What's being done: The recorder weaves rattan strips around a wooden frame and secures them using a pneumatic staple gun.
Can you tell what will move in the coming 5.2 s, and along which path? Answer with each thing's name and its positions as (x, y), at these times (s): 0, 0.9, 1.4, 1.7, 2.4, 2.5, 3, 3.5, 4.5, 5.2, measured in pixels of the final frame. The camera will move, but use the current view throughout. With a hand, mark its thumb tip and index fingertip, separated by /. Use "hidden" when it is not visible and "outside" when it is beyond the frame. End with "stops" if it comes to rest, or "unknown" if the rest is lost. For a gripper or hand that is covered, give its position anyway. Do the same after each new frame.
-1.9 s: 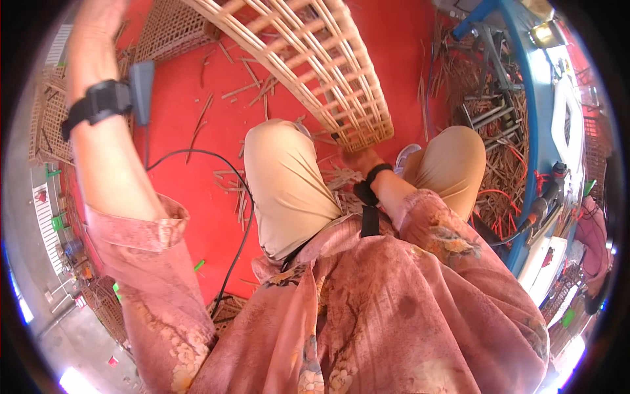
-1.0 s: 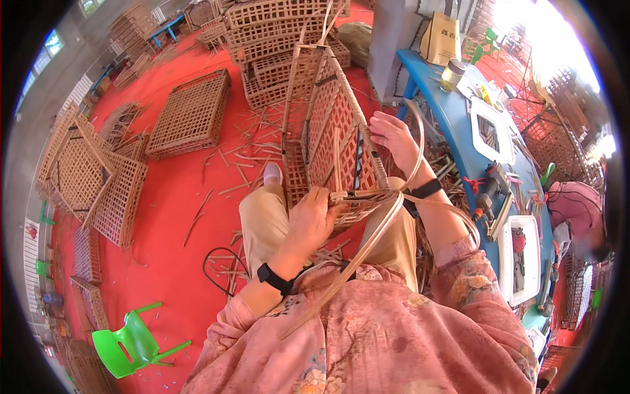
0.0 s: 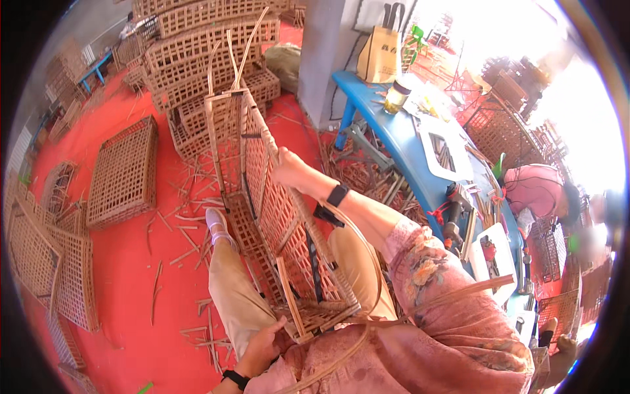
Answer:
woven rattan basket frame: (276, 212) (333, 204) (337, 251) (341, 255) (337, 254) (335, 255) (337, 202) (345, 190) (350, 186) (347, 192)
grey pneumatic staple gun: (456, 212) (456, 212) (456, 212) (456, 212) (456, 212) (456, 212) (456, 212) (456, 212) (469, 229) (464, 249)
left hand: (283, 316)/(292, 319) (290, 276)/(293, 269) (318, 283)/(321, 286) (298, 275)/(297, 286) (292, 271)/(298, 282) (302, 269)/(304, 281) (301, 283)/(294, 278) (297, 307)/(290, 308) (295, 301)/(286, 304) (296, 303)/(290, 307)
right hand: (271, 175)/(275, 161) (368, 157)/(382, 146) (376, 177)/(388, 152) (382, 193)/(401, 166) (379, 188)/(397, 160) (378, 188)/(396, 160) (415, 241)/(424, 227) (482, 211)/(488, 203) (457, 237)/(473, 232) (469, 196)/(470, 194)

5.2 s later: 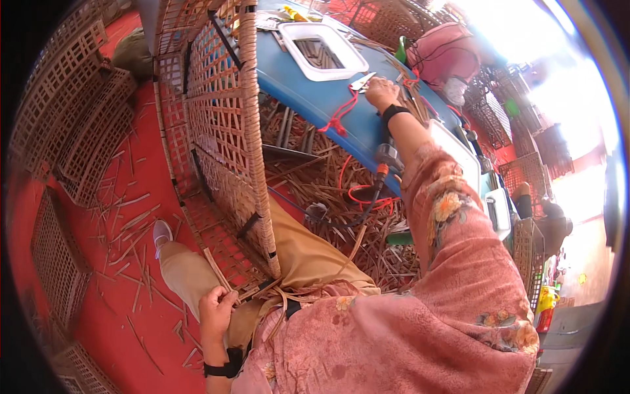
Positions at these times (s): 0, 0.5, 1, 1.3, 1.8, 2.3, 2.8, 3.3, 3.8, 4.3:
woven rattan basket frame: (219, 148) (221, 147) (240, 230) (240, 230) (240, 230) (251, 234) (258, 229) stops
pink-handled pruning shears: (381, 83) (381, 82) (319, 145) (201, 285) (232, 280) (258, 296) (261, 300) (253, 303) (251, 301) (260, 298)
left hand: (234, 293)/(231, 300) (236, 292)/(232, 300) (227, 283)/(226, 287) (177, 304)/(200, 275) (224, 299)/(219, 263) (230, 277)/(222, 278) (232, 275)/(224, 275) (230, 272)/(218, 273) stops
right hand: (373, 88)/(373, 85) (386, 84)/(389, 84) unknown

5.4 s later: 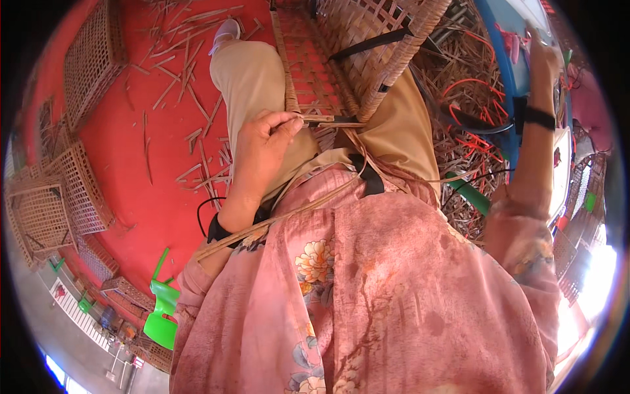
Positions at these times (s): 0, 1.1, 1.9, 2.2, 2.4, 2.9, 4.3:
left hand: (300, 123)/(297, 120) (299, 128)/(299, 135) (299, 139)/(297, 129) (296, 134)/(297, 129) (297, 139)/(296, 133) (297, 135)/(297, 131) (283, 122)/(284, 115)
right hand: (522, 22)/(543, 38) (310, 124)/(309, 134) (312, 127)/(314, 132) (311, 127)/(314, 132) (307, 127)/(314, 133) (310, 130)/(309, 135) (307, 121)/(316, 117)

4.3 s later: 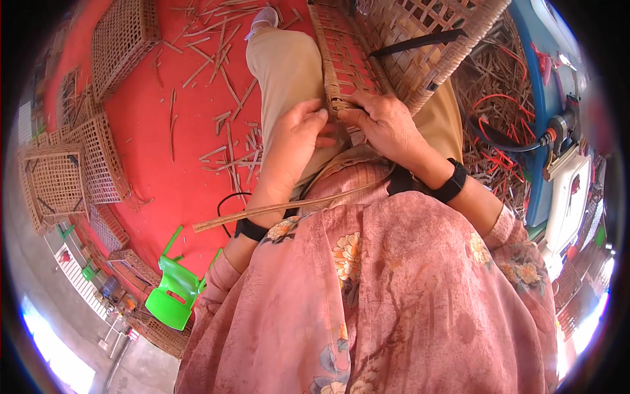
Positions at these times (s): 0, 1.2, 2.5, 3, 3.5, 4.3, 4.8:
woven rattan basket frame: (399, 49) (396, 46) outside outside (407, 56) stops
metal scissors with red cord: (561, 61) (561, 61) (561, 61) (561, 61) (565, 68) hidden (396, 134)
left hand: (321, 112)/(321, 106) (341, 84)/(338, 96) (332, 89)/(332, 100) (335, 95)/(334, 103) (348, 100)/(348, 104) (351, 94)/(349, 103) (352, 93)/(353, 105)
right hand: (345, 115)/(354, 112) (341, 124)/(352, 98) (546, 95)/(549, 88) (564, 60)/(563, 63) (574, 72)/(570, 73) unknown

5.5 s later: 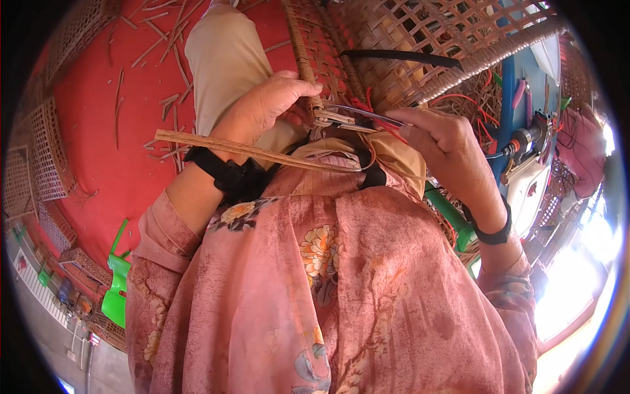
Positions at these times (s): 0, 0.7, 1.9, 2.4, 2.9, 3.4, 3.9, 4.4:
woven rattan basket frame: (394, 54) (390, 53) (397, 52) (396, 48) (360, 45) (370, 34) outside outside
metal scissors with red cord: (369, 115) (360, 112) (341, 125) (343, 117) (339, 111) (426, 93) (544, 115) (520, 60)
left hand: (323, 85)/(320, 93) (322, 87)/(323, 96) (306, 32)/(336, 51) (322, 40)/(339, 54) (312, 76)/(318, 88) (317, 96)/(313, 94) (306, 96)/(293, 93) (302, 96)/(290, 95)
right hand: (407, 132)/(398, 117) (412, 126)/(402, 116) (379, 164)/(375, 136) (374, 160)/(370, 123) (373, 150)/(367, 111) (435, 150)/(438, 118) (533, 108)/(534, 104) (534, 57)/(537, 71)

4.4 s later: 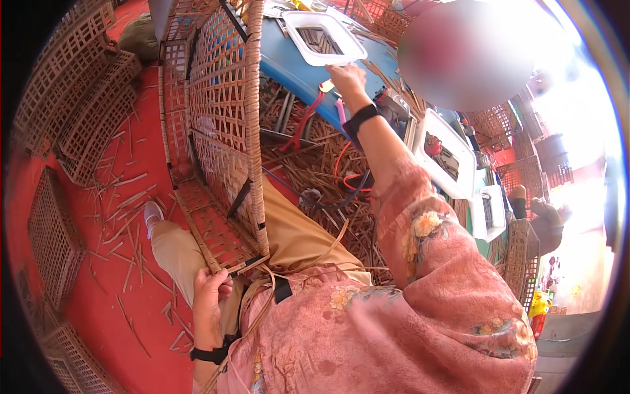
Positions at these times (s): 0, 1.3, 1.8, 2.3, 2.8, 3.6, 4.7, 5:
woven rattan basket frame: (215, 138) (234, 183) (230, 183) (226, 180) (227, 179) (225, 179) (226, 177) (236, 203)
metal scissors with red cord: (330, 83) (286, 121) stops
grey pneumatic staple gun: (394, 113) (248, 248) (244, 239) (234, 237) (231, 243) (228, 245) (227, 247) (283, 198)
left hand: (223, 269)/(220, 271) (211, 225)/(227, 228) (213, 224)/(229, 229) (212, 226)/(227, 228) (211, 228)/(226, 226) (209, 226)/(225, 225) (207, 223)/(225, 224) (217, 243)/(228, 242)
right hand: (330, 69)/(346, 71) (278, 256)/(284, 250) (262, 236)/(262, 237) (250, 229)/(261, 238) (248, 238)/(263, 240) (239, 243)/(245, 244) (248, 247)/(252, 248) (318, 219)/(308, 207)

